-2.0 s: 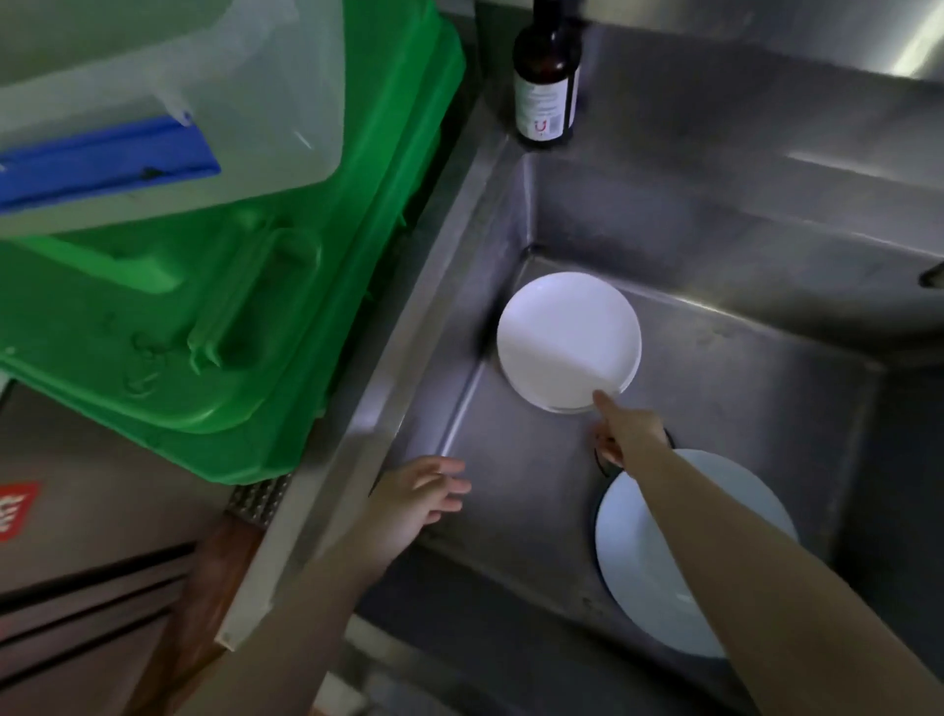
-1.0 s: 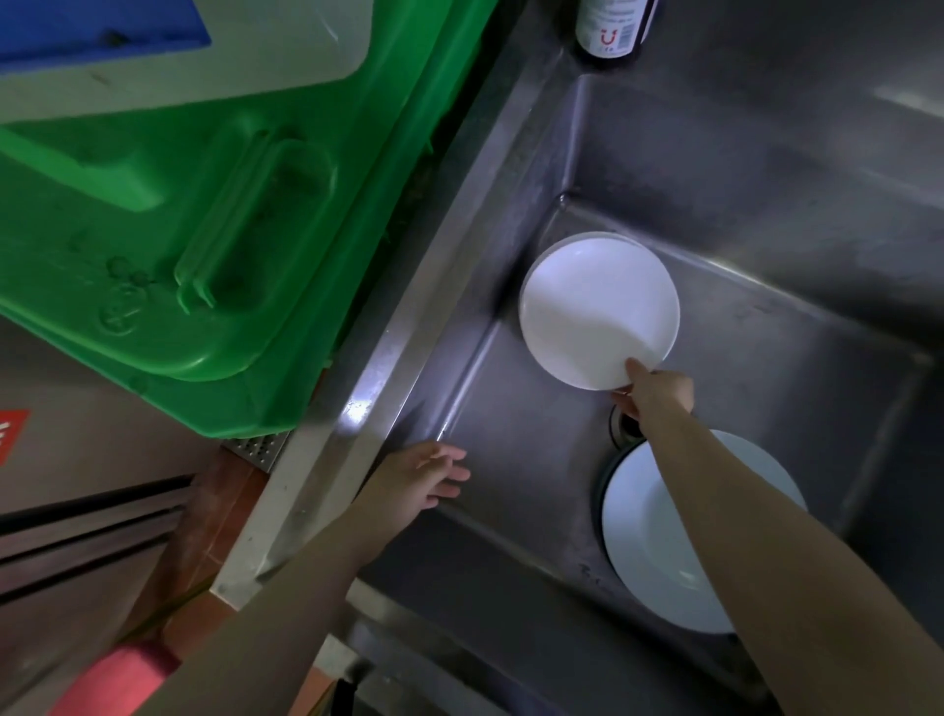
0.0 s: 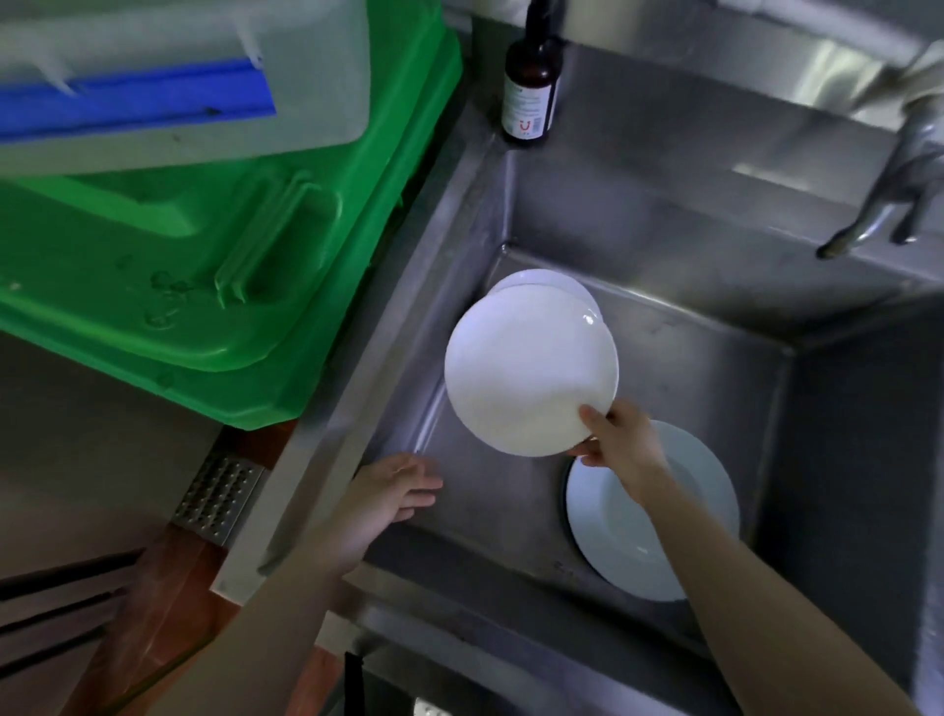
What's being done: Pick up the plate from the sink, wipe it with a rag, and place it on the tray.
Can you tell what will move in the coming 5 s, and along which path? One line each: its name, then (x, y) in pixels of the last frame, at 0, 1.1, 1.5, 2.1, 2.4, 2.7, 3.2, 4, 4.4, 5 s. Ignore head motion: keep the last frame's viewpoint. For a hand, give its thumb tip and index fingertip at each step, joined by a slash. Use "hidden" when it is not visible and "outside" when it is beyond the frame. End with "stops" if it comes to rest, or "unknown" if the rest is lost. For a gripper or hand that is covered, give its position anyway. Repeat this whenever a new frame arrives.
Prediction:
white plate: (531, 369) (440, 622) (503, 667) outside outside outside outside outside outside outside
left hand: (417, 467)/(434, 464) (277, 494)/(262, 475) (294, 510)/(269, 530) outside outside outside outside outside outside unknown
right hand: (584, 407)/(580, 408) outside outside outside outside outside outside outside unknown

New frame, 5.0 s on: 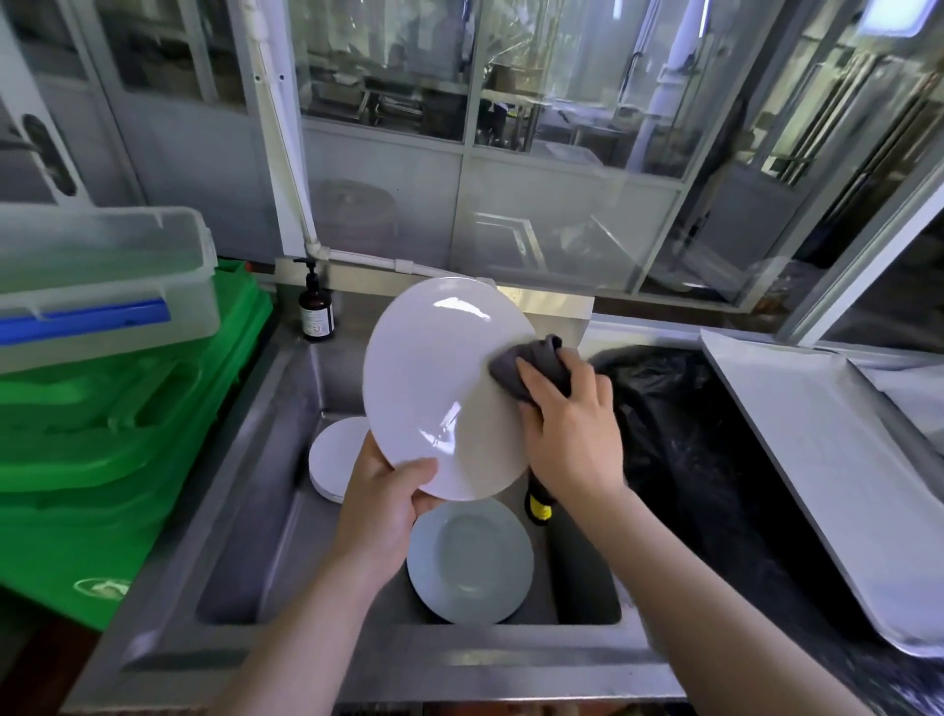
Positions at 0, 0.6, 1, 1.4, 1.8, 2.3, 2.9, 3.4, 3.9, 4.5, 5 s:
white plate: (451, 388) (453, 390) (460, 408) (473, 400) (426, 386) (443, 388) (373, 367) (381, 377) (443, 388) (437, 405) (425, 366)
dark gray and yellow rag: (533, 384) (529, 368) (483, 372) (411, 405) (506, 333) (387, 387) (435, 424) (435, 424) (478, 395) (492, 465) (509, 443)
left hand: (436, 469)/(440, 413) (434, 472)/(441, 413) (441, 481)/(452, 424) (448, 468)/(454, 427) (420, 469)/(420, 410) (432, 476)/(431, 423) (335, 414)/(355, 384) (329, 420)/(353, 394) (392, 438)/(403, 403) (380, 452)/(371, 379) (351, 393)/(373, 374)
right hand: (526, 404)/(521, 364) (524, 385)/(520, 345) (488, 392)/(472, 352) (421, 433)/(389, 390) (513, 349)/(499, 309) (416, 417)/(370, 381) (469, 439)/(415, 424) (468, 445)/(418, 422) (501, 360)/(509, 317) (494, 371)/(501, 372) (541, 341)/(500, 350)

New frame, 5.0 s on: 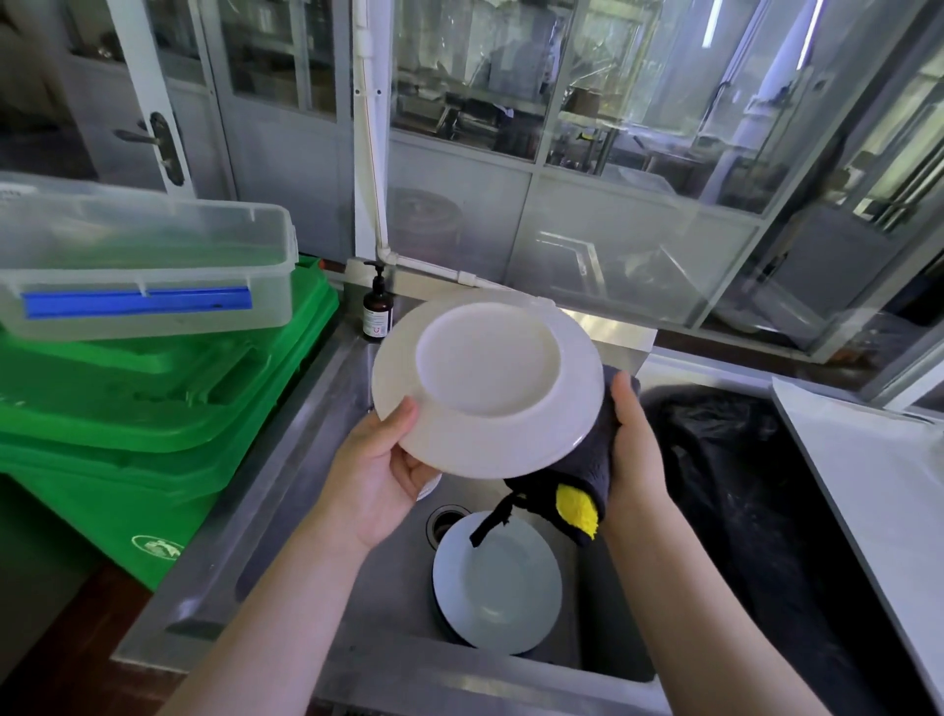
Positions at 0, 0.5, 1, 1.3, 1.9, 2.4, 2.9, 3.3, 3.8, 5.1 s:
white plate: (488, 384) (481, 307) (459, 327) (471, 359) (466, 388) (447, 359) (462, 379) (370, 335) (421, 342) (385, 325)
dark gray and yellow rag: (568, 475) (572, 366) (542, 360) (502, 357) (498, 358) (425, 388) (537, 318) (457, 395) (532, 454) (462, 409)
left hand: (413, 401)/(437, 386) (462, 361)/(470, 348) (454, 379)/(463, 362) (467, 407)/(479, 399) (459, 428)/(472, 433) (438, 425)/(440, 421) (437, 424)/(448, 421) (342, 380)/(352, 349) (361, 385)/(378, 351) (381, 365)/(400, 359)
right hand: (610, 373)/(567, 377) (553, 380)/(571, 323) (548, 386)/(534, 344) (513, 377)/(486, 334) (505, 369)/(483, 329) (453, 428)/(403, 393) (537, 291)/(515, 252) (477, 418)/(437, 382) (535, 342)/(486, 355) (454, 420)/(456, 336)

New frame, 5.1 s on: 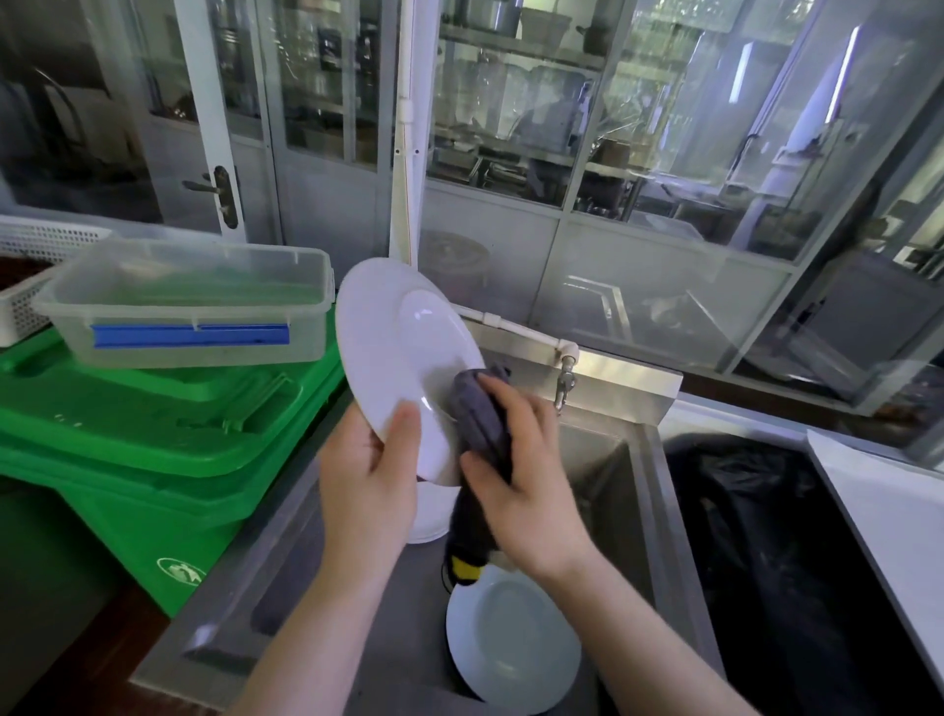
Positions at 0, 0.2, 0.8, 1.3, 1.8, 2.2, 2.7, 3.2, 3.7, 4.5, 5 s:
white plate: (410, 369) (397, 359) (498, 385) (541, 381) (473, 390) (474, 402) (506, 451) (455, 432) (487, 483) (585, 609) (683, 625)
dark gray and yellow rag: (479, 450) (447, 446) (514, 490) (556, 519) (585, 515) (503, 482) (477, 425) (518, 496) (691, 713) outside outside
left hand: (404, 406)/(422, 401) (404, 408)/(415, 390) (506, 437)/(538, 381) (429, 409)/(423, 375) (465, 471)/(470, 413) (469, 487)/(490, 439) (473, 529)/(507, 487) (438, 506)/(455, 459) (465, 538)/(477, 490) (538, 629)/(566, 597) (654, 613)/(655, 573)
right hand: (471, 461)/(476, 380) (449, 472)/(448, 378) (518, 396)/(499, 394) (591, 441)/(576, 423) (584, 455)/(589, 448) (504, 508)/(488, 462) (491, 454)/(463, 420) (536, 520)/(504, 486) outside/(665, 699) (664, 669)/(646, 659) (787, 686)/(777, 663)

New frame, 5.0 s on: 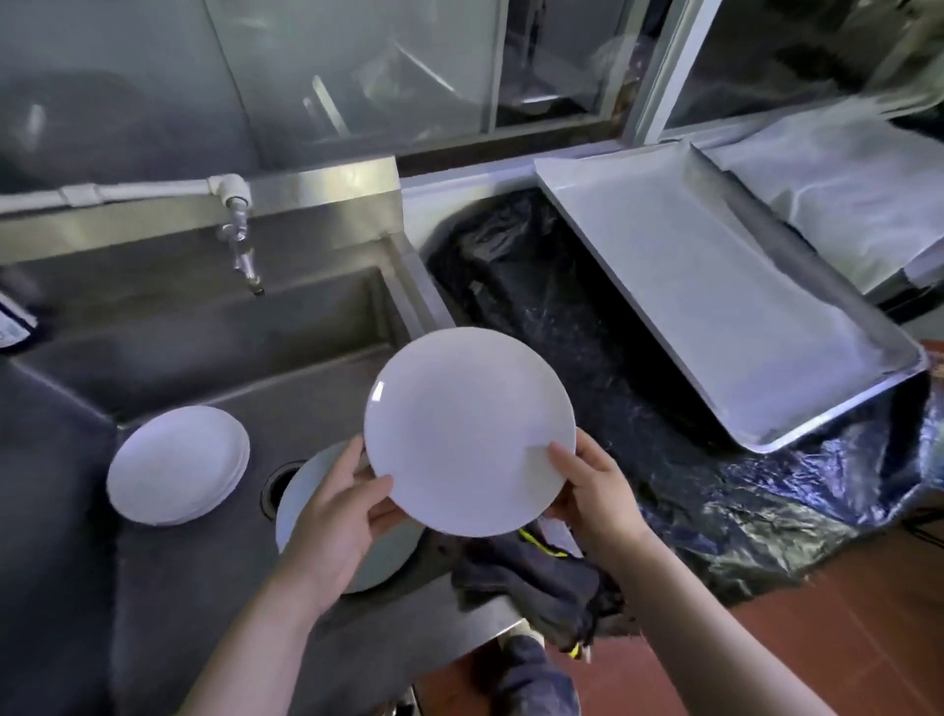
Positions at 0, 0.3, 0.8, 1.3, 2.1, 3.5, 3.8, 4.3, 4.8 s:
white plate: (469, 431) (624, 337) (670, 243) (656, 206) (642, 204) stops
white plate: (177, 464) (177, 464) (177, 464) (177, 464) (177, 464) (177, 464) (177, 464) (177, 464) (195, 458)
left hand: (399, 475)/(395, 425) (539, 375)/(542, 343) (539, 359)/(529, 321) (593, 315)/(583, 262) (641, 331)/(620, 280) outside outside outside outside
right hand: (545, 445)/(531, 432) (681, 367)/(675, 359) (696, 272)/(695, 266) (675, 226)/(677, 226) (677, 248)/(674, 248) (188, 635)/(191, 629) (189, 571)/(173, 570) (200, 505)/(218, 508) (223, 490)/(228, 493)

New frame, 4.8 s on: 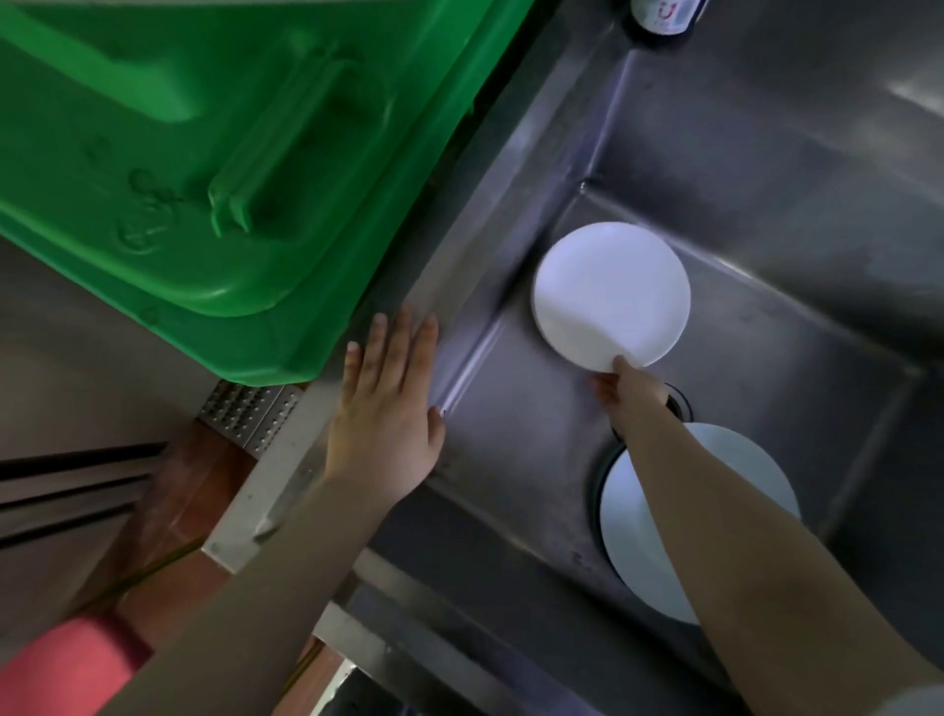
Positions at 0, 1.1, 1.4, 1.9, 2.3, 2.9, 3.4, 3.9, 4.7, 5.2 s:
white plate: (612, 295) (632, 365) (655, 438) outside outside outside outside outside hidden hidden
left hand: (432, 411)/(420, 320) (447, 414)/(467, 351) (475, 437)/(427, 297) (510, 520)/(541, 471) (580, 654)/(619, 620) outside outside outside unknown
right hand: (611, 361)/(611, 368) (737, 454)/(739, 441) (867, 712)/(876, 655) unknown

